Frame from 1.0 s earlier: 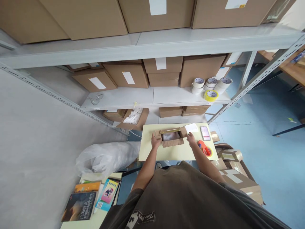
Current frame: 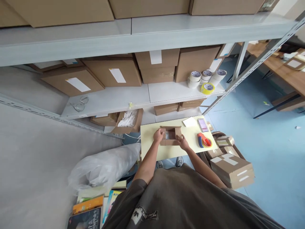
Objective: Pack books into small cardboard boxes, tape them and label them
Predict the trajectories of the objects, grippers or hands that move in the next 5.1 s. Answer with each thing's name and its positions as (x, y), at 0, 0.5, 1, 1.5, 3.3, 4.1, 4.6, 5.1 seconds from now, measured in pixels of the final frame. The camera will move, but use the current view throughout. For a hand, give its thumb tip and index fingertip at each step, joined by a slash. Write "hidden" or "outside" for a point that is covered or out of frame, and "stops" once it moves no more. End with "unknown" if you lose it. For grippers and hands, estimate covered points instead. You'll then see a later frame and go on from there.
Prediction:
orange and blue tape dispenser: (204, 141) (204, 141) (204, 141) (204, 141) (185, 138) (173, 140) stops
left hand: (163, 132)/(162, 129) (161, 133)/(163, 128) (165, 143)/(162, 132) (164, 137)/(162, 132) unknown
right hand: (177, 141)/(177, 135) (179, 142)/(180, 136) (181, 138)/(181, 134) (178, 136)/(181, 132) (186, 140)/(187, 137) (173, 142)/(173, 140) stops

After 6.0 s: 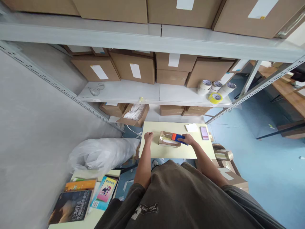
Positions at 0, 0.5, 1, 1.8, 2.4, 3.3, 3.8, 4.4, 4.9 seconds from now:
small cardboard box: (169, 139) (169, 139) (169, 139) (180, 141) (169, 137) (170, 136) (170, 135) (162, 136) (180, 140)
orange and blue tape dispenser: (179, 138) (178, 138) (178, 138) (208, 144) (185, 137) (185, 135) (193, 137) (168, 134) (188, 138)
right hand: (178, 139)/(182, 141) (177, 139)/(181, 141) (177, 140)/(181, 140) (204, 144)/(209, 146) (185, 137)/(190, 140) (183, 136)/(188, 137) (190, 137)/(195, 139) (167, 135)/(170, 135) (184, 139)/(188, 139)

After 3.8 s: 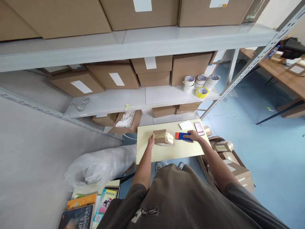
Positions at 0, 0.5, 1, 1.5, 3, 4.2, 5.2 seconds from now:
small cardboard box: (163, 137) (156, 139) (174, 140) (179, 140) (163, 136) (161, 134) (164, 127)
orange and blue tape dispenser: (183, 136) (158, 138) (179, 138) (208, 142) (174, 137) (187, 139) (188, 135)
left hand: (154, 133)/(157, 135) (148, 135)/(149, 135) (166, 136)/(165, 137) (170, 136)/(170, 137) (158, 130)/(156, 131) (155, 129)/(154, 129) (172, 128)/(171, 124)
right hand: (182, 136)/(187, 137) (159, 137)/(163, 137) (177, 139)/(181, 138) (207, 143)/(211, 143) (173, 137)/(176, 137) unknown

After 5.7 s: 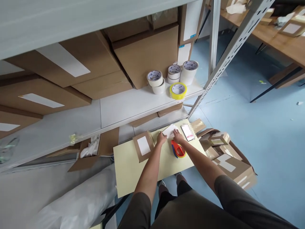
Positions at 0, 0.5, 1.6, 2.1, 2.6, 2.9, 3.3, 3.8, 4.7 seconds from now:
strip of white labels: (170, 131) (171, 131) (177, 133) (176, 134) (176, 134) (177, 132) (171, 131) (170, 134) (170, 134)
single white shipping label: hidden hidden hidden hidden hidden hidden (190, 132) (165, 149) (142, 152)
left hand: (166, 135)/(163, 131) (167, 132)/(167, 132) (175, 137)/(173, 137) (173, 138)/(171, 137) (172, 136)/(171, 136) (173, 138)/(173, 133) (174, 136)/(173, 128) (164, 154)/(162, 150) (147, 159)/(147, 153)
right hand: (174, 138)/(172, 130) (173, 135)/(173, 128) (186, 134)/(187, 133) (184, 135)/(185, 134) (185, 134)/(186, 132) (186, 134)/(187, 131) (194, 134)/(195, 131) (167, 147)/(166, 142) (157, 164)/(158, 164)

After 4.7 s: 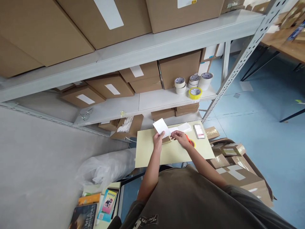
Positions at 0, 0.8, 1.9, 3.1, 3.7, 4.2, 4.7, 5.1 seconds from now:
single white shipping label: (162, 127) (169, 136) (171, 138) (128, 139) (107, 151) (145, 135) (162, 134) (165, 134)
left hand: (165, 131)/(164, 130) (172, 135)/(172, 134) (173, 136)/(173, 135) (122, 140)/(127, 140) (106, 151)/(112, 151) (148, 142)/(146, 137) (160, 139)/(158, 135) (163, 139)/(160, 135)
right hand: (171, 134)/(172, 136) (172, 135)/(171, 137) (174, 137)/(175, 139) (142, 132)/(146, 132) (121, 136)/(126, 136) (146, 138)/(149, 139) (163, 138)/(166, 135) (167, 138)/(170, 134)

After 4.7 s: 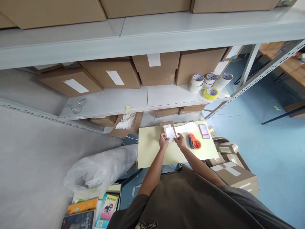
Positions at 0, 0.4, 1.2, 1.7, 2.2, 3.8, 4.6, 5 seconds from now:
small cardboard box: (168, 131) (168, 131) (168, 134) (161, 140) (161, 136) (251, 147) hidden hidden
single white shipping label: (170, 134) (172, 133) (171, 137) (157, 142) hidden (249, 148) hidden hidden
left hand: (169, 138)/(165, 134) (170, 138)/(167, 134) (173, 142)/(168, 136) (158, 144)/(155, 141) (162, 145)/(156, 136) (241, 144)/(237, 137) (176, 134)/(173, 128) (165, 137)/(163, 132)
right hand: (173, 137)/(175, 135) (175, 137)/(177, 133) (175, 143)/(175, 143) (167, 148)/(168, 145) (166, 145)/(167, 145) unknown

